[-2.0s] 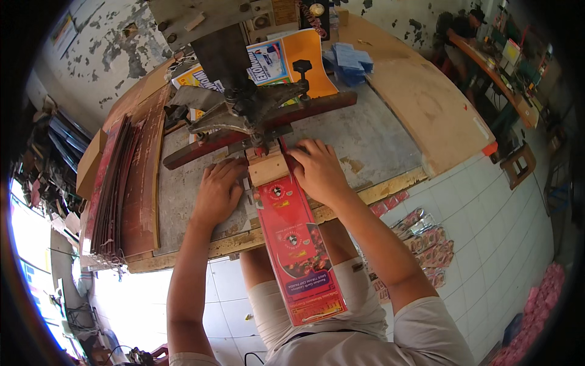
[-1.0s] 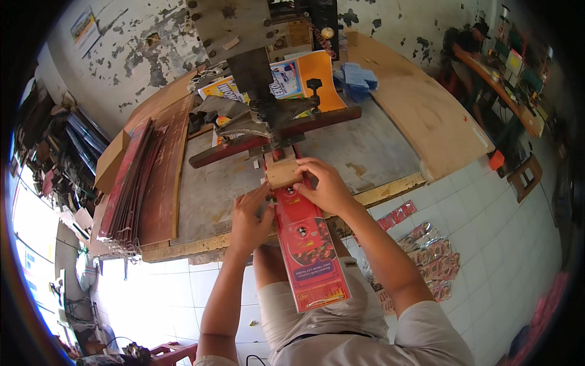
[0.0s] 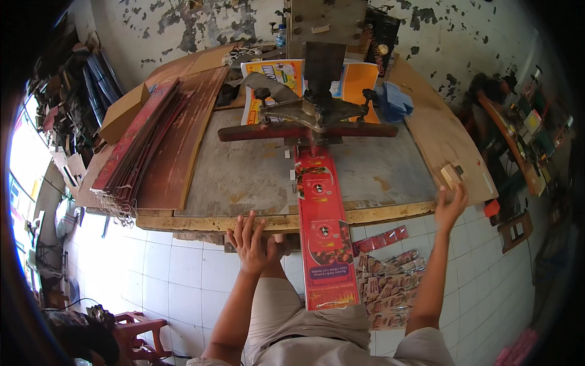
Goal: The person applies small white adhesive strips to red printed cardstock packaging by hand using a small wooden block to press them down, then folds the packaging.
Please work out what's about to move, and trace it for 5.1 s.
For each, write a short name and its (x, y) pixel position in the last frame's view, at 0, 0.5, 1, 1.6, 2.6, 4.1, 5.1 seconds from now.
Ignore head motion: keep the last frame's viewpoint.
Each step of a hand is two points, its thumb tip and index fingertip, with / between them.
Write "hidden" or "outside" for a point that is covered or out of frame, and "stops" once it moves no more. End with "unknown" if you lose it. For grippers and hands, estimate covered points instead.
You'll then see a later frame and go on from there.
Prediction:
red printed cardstock packaging: (324, 227) (324, 227) (324, 227) (324, 227) (322, 228) (320, 201) (320, 201)
right hand: (442, 188)/(451, 183) (393, 220)/(395, 201) (392, 223)/(396, 204) (392, 223)/(395, 205) (328, 312)/(328, 275) (332, 227)/(336, 196) (331, 221)/(336, 192)

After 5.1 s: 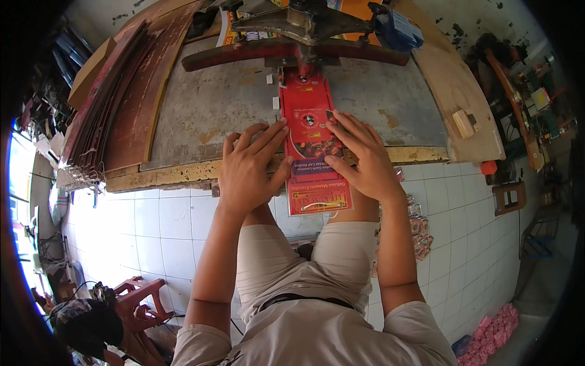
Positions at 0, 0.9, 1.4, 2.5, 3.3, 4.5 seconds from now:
red printed cardstock packaging: (312, 135) (311, 135) (311, 135) (313, 134) (304, 135) (298, 135)
left hand: (287, 159)/(283, 129) (287, 159)/(284, 129) (287, 160)/(283, 130) (288, 159)/(287, 128) (281, 160)/(280, 131) (275, 159)/(276, 129)

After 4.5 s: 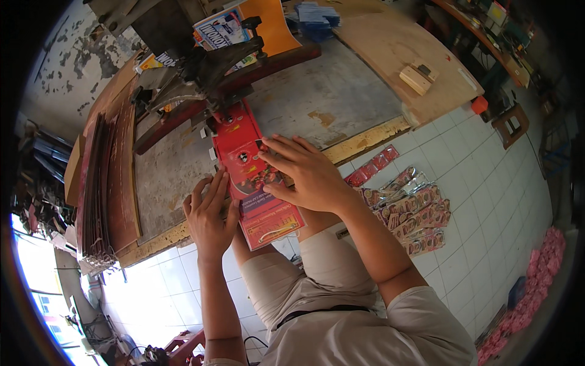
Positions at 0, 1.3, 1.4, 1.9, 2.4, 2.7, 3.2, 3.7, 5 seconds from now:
small wooden block: (417, 79) (415, 77) (415, 77) (403, 78) (301, 144) stops
small dark square pad: hidden hidden hidden (398, 99) (339, 132) (385, 98) (349, 109) (303, 126) (300, 131)

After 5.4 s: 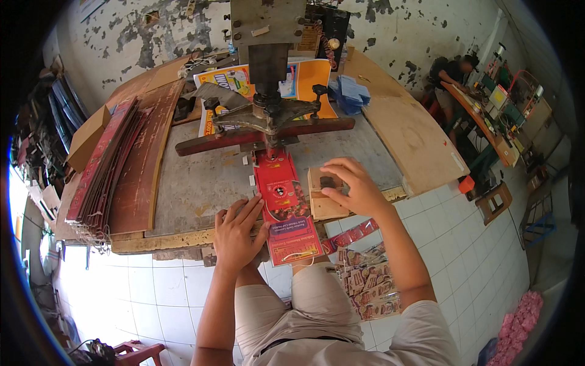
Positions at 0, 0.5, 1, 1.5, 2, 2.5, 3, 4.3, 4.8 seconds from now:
small wooden block: (327, 193) (328, 193) (293, 209) (273, 165) (274, 169) (275, 168) (275, 170) (270, 168) (270, 168)
small dark square pad: (327, 182) (326, 183) (291, 198) (271, 152) hidden hidden hidden hidden hidden
left hand: (265, 225)/(261, 201) (265, 226)/(261, 204) (267, 225)/(262, 203) (268, 225)/(264, 202) (268, 229)/(263, 205) (268, 229)/(263, 205) (255, 203)/(253, 183) (240, 183)/(245, 166) (262, 224)/(261, 205)
right hand: (326, 192)/(325, 174) (327, 222)/(327, 202) (305, 241)/(300, 220) (277, 185)/(275, 168) (278, 188)/(277, 171) (278, 185)/(280, 168) (278, 187)/(282, 166) (276, 178)/(290, 164) (293, 172)/(291, 162)

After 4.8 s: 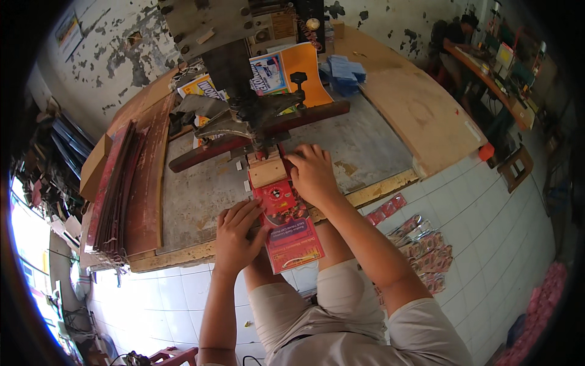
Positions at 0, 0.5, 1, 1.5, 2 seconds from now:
left hand: (265, 229)/(261, 209) (266, 227)/(262, 209) (266, 228)/(262, 209) (264, 227)/(260, 209) (256, 241)/(248, 225)
right hand: (293, 168)/(289, 158) (294, 169)/(288, 157) (295, 170)/(290, 157) (289, 164)/(291, 156) (285, 205)/(289, 186)

